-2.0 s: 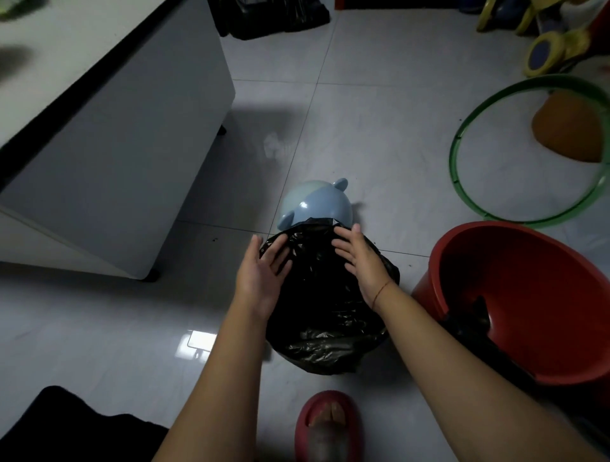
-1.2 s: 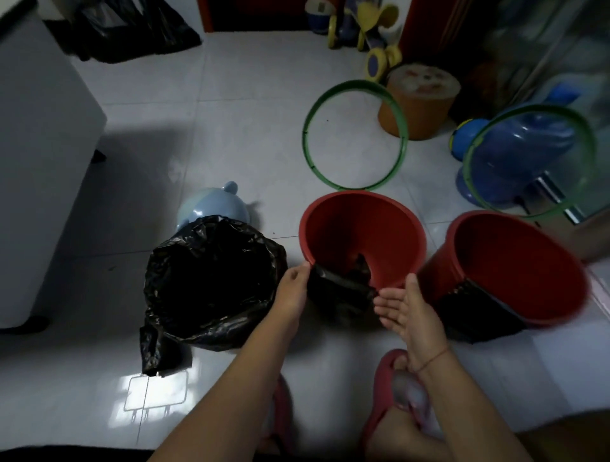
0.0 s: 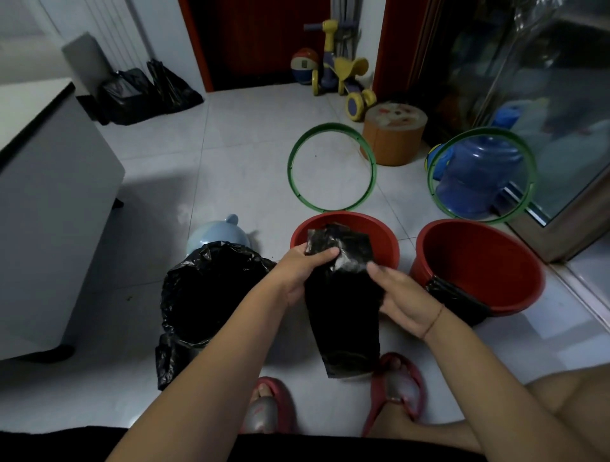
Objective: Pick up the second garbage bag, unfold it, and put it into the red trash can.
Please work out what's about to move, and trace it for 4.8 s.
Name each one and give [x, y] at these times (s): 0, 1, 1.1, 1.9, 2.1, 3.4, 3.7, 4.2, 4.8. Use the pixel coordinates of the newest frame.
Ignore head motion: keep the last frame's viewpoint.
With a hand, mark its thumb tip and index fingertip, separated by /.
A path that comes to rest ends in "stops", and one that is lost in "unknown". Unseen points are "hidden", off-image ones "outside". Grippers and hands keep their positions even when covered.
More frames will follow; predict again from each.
black garbage bag: [343, 300] [334, 239] [335, 238] [364, 203] [366, 212] [352, 257] [367, 250] [362, 220] [361, 175]
left hand: [340, 253]/[340, 247] [340, 129]/[340, 122] [358, 115]/[364, 113] [240, 121]/[257, 125] [236, 137]/[250, 147] [355, 165]/[384, 199] [310, 162]/[319, 185] [363, 118]/[365, 141] [343, 109]/[356, 132]
right hand: [364, 265]/[347, 264] [358, 140]/[362, 135] [353, 126]/[350, 136] [491, 81]/[460, 93] [463, 76]/[438, 90] [352, 189]/[341, 198] [398, 167]/[383, 182] [359, 123]/[342, 140] [364, 112]/[348, 124]

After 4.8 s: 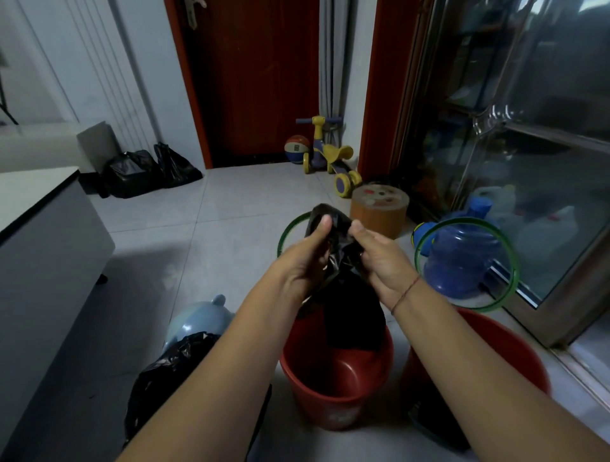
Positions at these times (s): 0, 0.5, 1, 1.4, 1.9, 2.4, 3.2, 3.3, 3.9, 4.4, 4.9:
black garbage bag: [348, 281] [331, 335] [336, 355] [336, 356] [332, 332] [337, 345] [331, 332] [332, 333] [338, 350] [342, 372] [338, 366]
red trash can with green ring: [335, 362] [335, 362] [335, 362] [335, 362] [335, 362] [335, 362] [335, 362] [335, 362] [335, 362] [335, 362] [328, 339]
left hand: [328, 219]/[342, 234] [329, 278]/[341, 290] [327, 301]/[344, 314] [327, 304]/[347, 321] [290, 314]/[305, 319] [249, 307]/[277, 315] [315, 321]/[304, 322] [320, 324]/[311, 326] [324, 342]/[328, 364] [305, 358]/[294, 349] [294, 326]/[295, 336]
right hand: [348, 222]/[334, 232] [321, 283]/[319, 286] [332, 307]/[331, 311] [333, 319]/[333, 322] [384, 308]/[369, 310] [417, 301]/[401, 308] [356, 314]/[353, 296] [352, 307]/[347, 292] [356, 343]/[367, 357] [389, 343]/[386, 346] [390, 333]/[383, 353]

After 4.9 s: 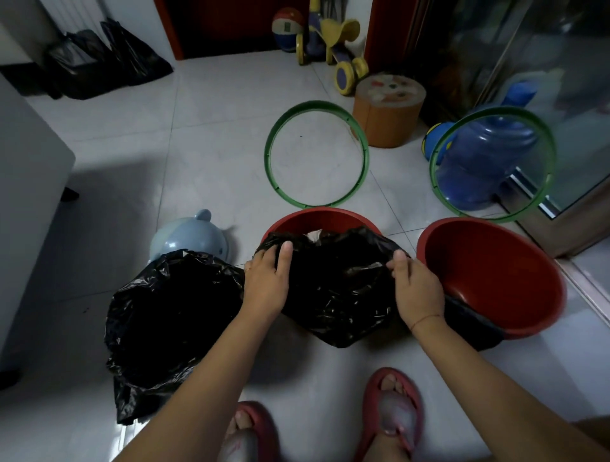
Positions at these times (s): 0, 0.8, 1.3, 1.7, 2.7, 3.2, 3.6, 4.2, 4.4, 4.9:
black garbage bag: [335, 284] [326, 259] [335, 267] [337, 247] [326, 276] [327, 273] [326, 277] [326, 274] [326, 271] [330, 271]
red trash can with green ring: [326, 257] [318, 260] [334, 261] [343, 273] [326, 272] [327, 269] [328, 278] stops
left hand: [284, 242]/[287, 252] [285, 223]/[271, 232] [286, 223]/[279, 234] [296, 231]/[290, 228] [302, 229]/[287, 237] [302, 210]/[299, 224] [278, 198]/[303, 227] [258, 217]/[266, 226] [293, 235]/[315, 245] [292, 227]/[316, 246]
right hand: [400, 249]/[387, 269] [378, 232]/[364, 251] [397, 246]/[389, 271] [374, 247]/[396, 225] [348, 249]/[357, 239] [355, 227]/[363, 224] [383, 205]/[367, 224] [376, 222]/[378, 222] [367, 260]/[347, 258] [367, 228]/[343, 234]

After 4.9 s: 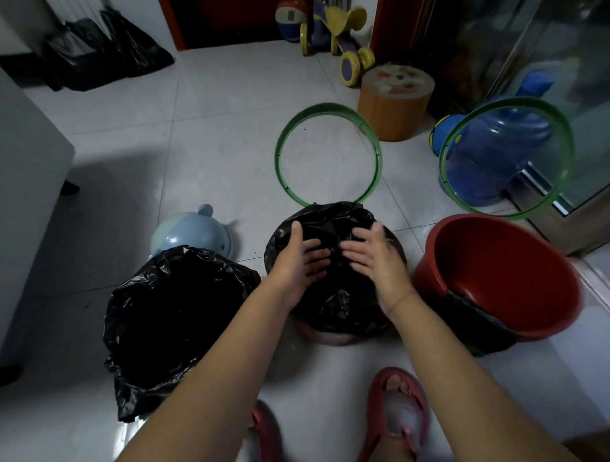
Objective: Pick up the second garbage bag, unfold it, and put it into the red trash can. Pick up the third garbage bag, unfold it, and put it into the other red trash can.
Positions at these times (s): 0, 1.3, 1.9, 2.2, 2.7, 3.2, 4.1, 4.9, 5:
black garbage bag: [474, 326] [474, 326] [474, 326] [474, 326] [474, 326] [474, 326] [465, 310] [546, 282] [554, 283]
left hand: [296, 223]/[321, 243] [329, 226]/[338, 248] [331, 234]/[324, 259] [335, 231]/[336, 257] [350, 253]/[344, 256] [486, 252]/[472, 264] [493, 249]/[473, 267] [561, 211]/[557, 229] [562, 214]/[558, 226]
right hand: [376, 225]/[350, 231] [342, 228]/[330, 250] [322, 250]/[327, 267] [325, 245]/[326, 265] [374, 247]/[359, 253] [542, 236]/[512, 258] [531, 252]/[494, 259] [582, 234]/[576, 238] [599, 230]/[580, 247]

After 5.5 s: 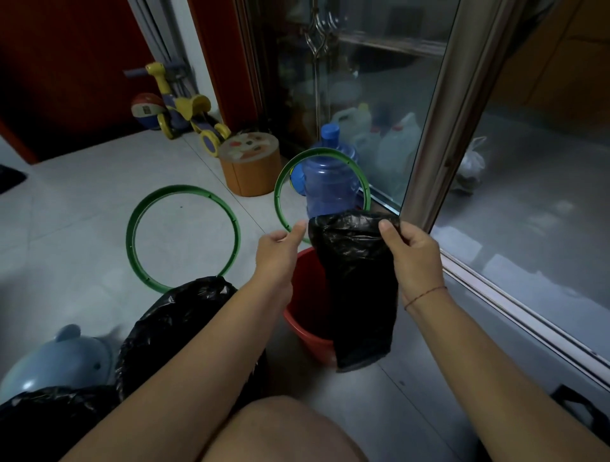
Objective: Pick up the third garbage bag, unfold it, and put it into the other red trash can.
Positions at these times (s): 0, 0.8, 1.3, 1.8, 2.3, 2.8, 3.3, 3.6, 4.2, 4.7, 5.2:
black garbage bag: [359, 286] [343, 125] [322, 222] [348, 206] [332, 166] [307, 153] [307, 181] [272, 194] [343, 220] [325, 258] [349, 300]
left hand: [302, 215]/[299, 232] [244, 98]/[324, 117] [292, 201]/[325, 215] [300, 207]/[320, 216] [297, 187]/[298, 168] [260, 185]/[263, 153] [270, 204]/[273, 185] [254, 171]/[264, 186] [322, 229]/[323, 231] [317, 243]/[325, 250] [341, 274]/[346, 279]
right hand: [380, 221]/[371, 231] [420, 63]/[335, 84] [400, 165]/[318, 194] [425, 112]/[340, 130] [421, 31]/[316, 65] outside/[290, 23] [396, 9]/[286, 56] [382, 2]/[268, 55] [391, 108]/[328, 134] [342, 268]/[340, 287] [386, 262]/[340, 269]

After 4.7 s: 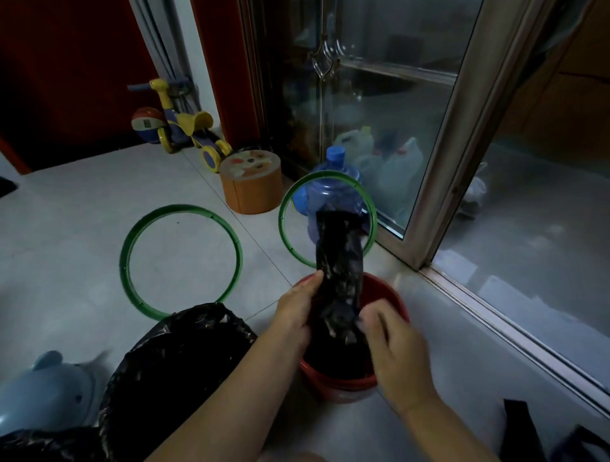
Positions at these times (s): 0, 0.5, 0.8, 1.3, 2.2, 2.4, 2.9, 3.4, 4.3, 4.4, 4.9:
black garbage bag: [339, 291] [362, 335] [357, 341] [354, 328] [351, 306] [348, 307] [353, 309] [354, 324] [358, 348] [358, 347] [355, 332]
red trash can with green ring: [348, 335] [348, 335] [348, 335] [348, 335] [348, 335] [348, 335] [348, 335] [348, 335] [348, 335] [348, 335] [346, 318]
left hand: [328, 273]/[335, 279] [354, 306]/[358, 311] [355, 313]/[355, 312] [353, 310]/[353, 314] [274, 266]/[288, 276] [267, 275]/[279, 284] [312, 323]/[309, 284] [281, 354]/[292, 296] [305, 336]/[311, 375] [306, 336]/[310, 377] [304, 318]/[299, 324]
right hand: [363, 307]/[357, 325] [402, 295]/[352, 301] [400, 296]/[347, 299] [409, 291]/[354, 294] [461, 287]/[407, 286] [472, 289]/[421, 285] [395, 301]/[396, 279] [427, 321]/[416, 291] [419, 326]/[397, 375] [416, 325]/[402, 374] [427, 331]/[402, 344]

